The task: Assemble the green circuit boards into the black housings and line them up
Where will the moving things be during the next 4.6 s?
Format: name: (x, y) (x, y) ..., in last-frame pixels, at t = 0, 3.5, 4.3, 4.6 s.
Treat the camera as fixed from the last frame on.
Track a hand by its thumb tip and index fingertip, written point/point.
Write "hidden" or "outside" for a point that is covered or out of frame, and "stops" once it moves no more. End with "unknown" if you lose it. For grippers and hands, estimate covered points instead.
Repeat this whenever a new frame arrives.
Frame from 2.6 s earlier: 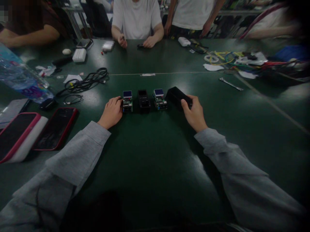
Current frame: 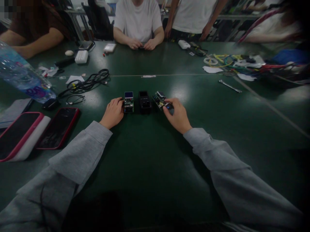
black plastic housing: hidden (244, 133) (133, 130) (134, 131)
green circuit board with display: (162, 102) (259, 132) (134, 124) (135, 126)
right hand: (166, 108)/(165, 102) (247, 133)/(252, 130) (140, 132)/(134, 122) (143, 130)/(134, 122)

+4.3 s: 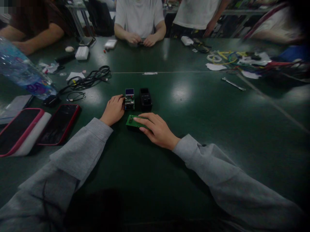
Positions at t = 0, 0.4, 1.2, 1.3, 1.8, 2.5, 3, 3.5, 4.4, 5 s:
black plastic housing: (134, 127) (135, 128) (143, 130) stops
green circuit board with display: (135, 121) (136, 123) (142, 122) stops
black plastic housing: (146, 99) (146, 99) (146, 99) (146, 99) (146, 99) (150, 102) (156, 100) (155, 100) (174, 115) hidden
right hand: (141, 129)/(135, 119) (143, 127)/(135, 119) (159, 107)/(153, 104) (160, 106)/(154, 104) (155, 110)/(149, 103) (155, 109)/(159, 103) (164, 101)/(164, 96) (164, 101)/(163, 99) (182, 125)/(183, 110) unknown

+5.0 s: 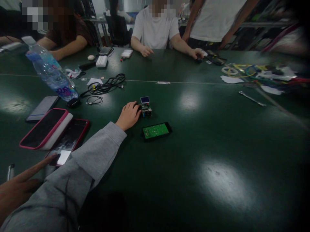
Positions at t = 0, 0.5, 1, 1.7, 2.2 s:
green circuit board with display: (146, 107) (146, 107) (150, 106) (178, 112) (183, 114)
left hand: (141, 111)/(140, 106) (141, 111)/(140, 106) (143, 113)/(143, 106) (144, 113)/(147, 107) (143, 113)/(146, 107)

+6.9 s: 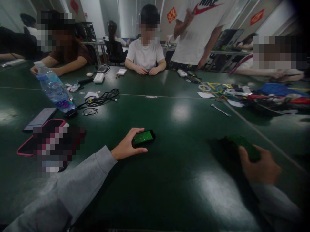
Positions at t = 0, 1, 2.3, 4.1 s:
black plastic housing: hidden (156, 120) (145, 122) (148, 125)
green circuit board with display: hidden (158, 115) (146, 118) (149, 119)
smartphone in a red case: (66, 148) (66, 148) (66, 148) (77, 140)
left hand: (144, 145)/(144, 128) (143, 124)/(146, 118) (141, 123)/(142, 114) (85, 147)/(61, 142)

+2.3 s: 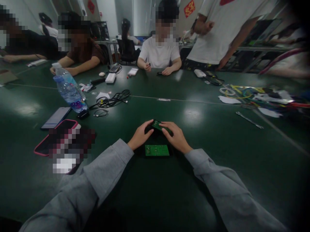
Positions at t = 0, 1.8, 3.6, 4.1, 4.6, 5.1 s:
smartphone in a red case: (75, 150) (87, 143) (86, 144) (86, 143) stops
left hand: (153, 130)/(154, 120) (94, 152)/(73, 145) unknown
right hand: (163, 130)/(159, 125) (96, 134)/(87, 136) (98, 134)/(89, 134) (97, 135)/(89, 133) (101, 129)/(97, 127) (96, 134)/(97, 127)

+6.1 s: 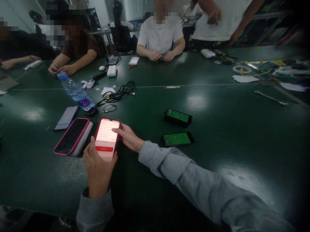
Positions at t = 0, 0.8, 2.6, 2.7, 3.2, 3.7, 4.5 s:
left hand: (115, 151)/(93, 137) (115, 151)/(91, 137) (185, 134)/(184, 130) (180, 130)/(181, 130) (177, 126)/(181, 128) (177, 126)/(182, 128) (175, 123)/(178, 125)
right hand: (111, 130)/(110, 123) (111, 142)/(112, 128) (228, 111)/(218, 104) (216, 119)/(207, 112) (118, 144)/(105, 139) (116, 143)/(105, 139) (120, 135)/(111, 127)

